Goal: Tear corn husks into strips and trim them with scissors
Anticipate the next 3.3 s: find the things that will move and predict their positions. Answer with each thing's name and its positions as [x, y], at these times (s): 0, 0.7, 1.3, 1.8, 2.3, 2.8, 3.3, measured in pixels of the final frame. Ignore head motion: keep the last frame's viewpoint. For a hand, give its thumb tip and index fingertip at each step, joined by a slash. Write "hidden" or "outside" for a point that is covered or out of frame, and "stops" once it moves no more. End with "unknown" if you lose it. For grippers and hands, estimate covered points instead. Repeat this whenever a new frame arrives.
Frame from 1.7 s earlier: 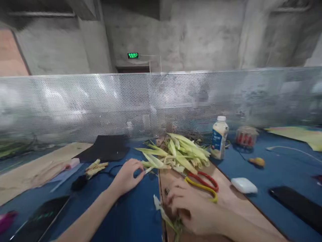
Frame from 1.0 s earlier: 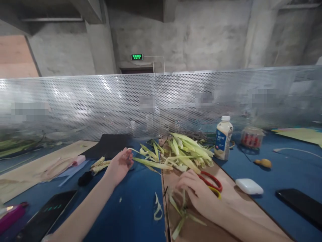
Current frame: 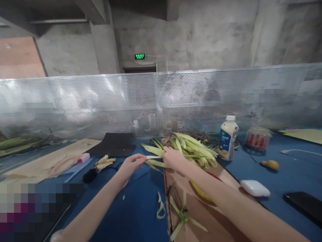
long thin corn husk strip: [155, 157] [144, 139] [144, 135] [159, 139] [174, 137] [185, 129] [202, 118]
left hand: [147, 158]/[148, 160] [127, 145]/[128, 144] [130, 147]/[133, 144] [153, 157]/[155, 155] [160, 162]/[162, 167] [159, 163]/[159, 166] [157, 162]/[159, 165]
right hand: [164, 157]/[164, 160] [168, 156]/[160, 149] [177, 141]/[179, 139] [155, 141]/[154, 148] [169, 138]/[166, 141] [176, 133]/[173, 136] [191, 125]/[187, 128]

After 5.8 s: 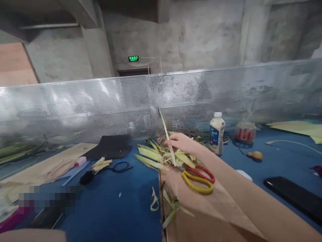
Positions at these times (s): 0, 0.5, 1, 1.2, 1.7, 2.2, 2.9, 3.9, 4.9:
long thin corn husk strip: [168, 137] [153, 147] [149, 162] [152, 159] [149, 157] [150, 161] [157, 169] [158, 171] [159, 171]
right hand: [165, 143]/[165, 146] [148, 157]/[156, 156] [187, 174]/[192, 178] [197, 176]/[194, 169] [193, 176]/[200, 175] [193, 178]/[200, 177] [194, 179]/[200, 178] [189, 176]/[199, 178] [192, 174]/[199, 176]

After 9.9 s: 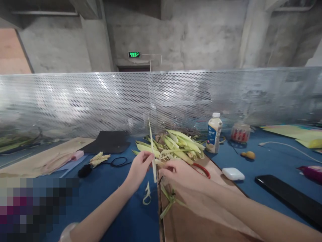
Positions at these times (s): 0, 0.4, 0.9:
red and yellow handled scissors: [197, 169] [197, 169] [191, 174]
left hand: [155, 154]/[153, 157] [152, 153]/[151, 156] [151, 153]/[151, 149]
right hand: [162, 170]/[165, 178] [170, 166]/[168, 172] [192, 177]/[199, 172]

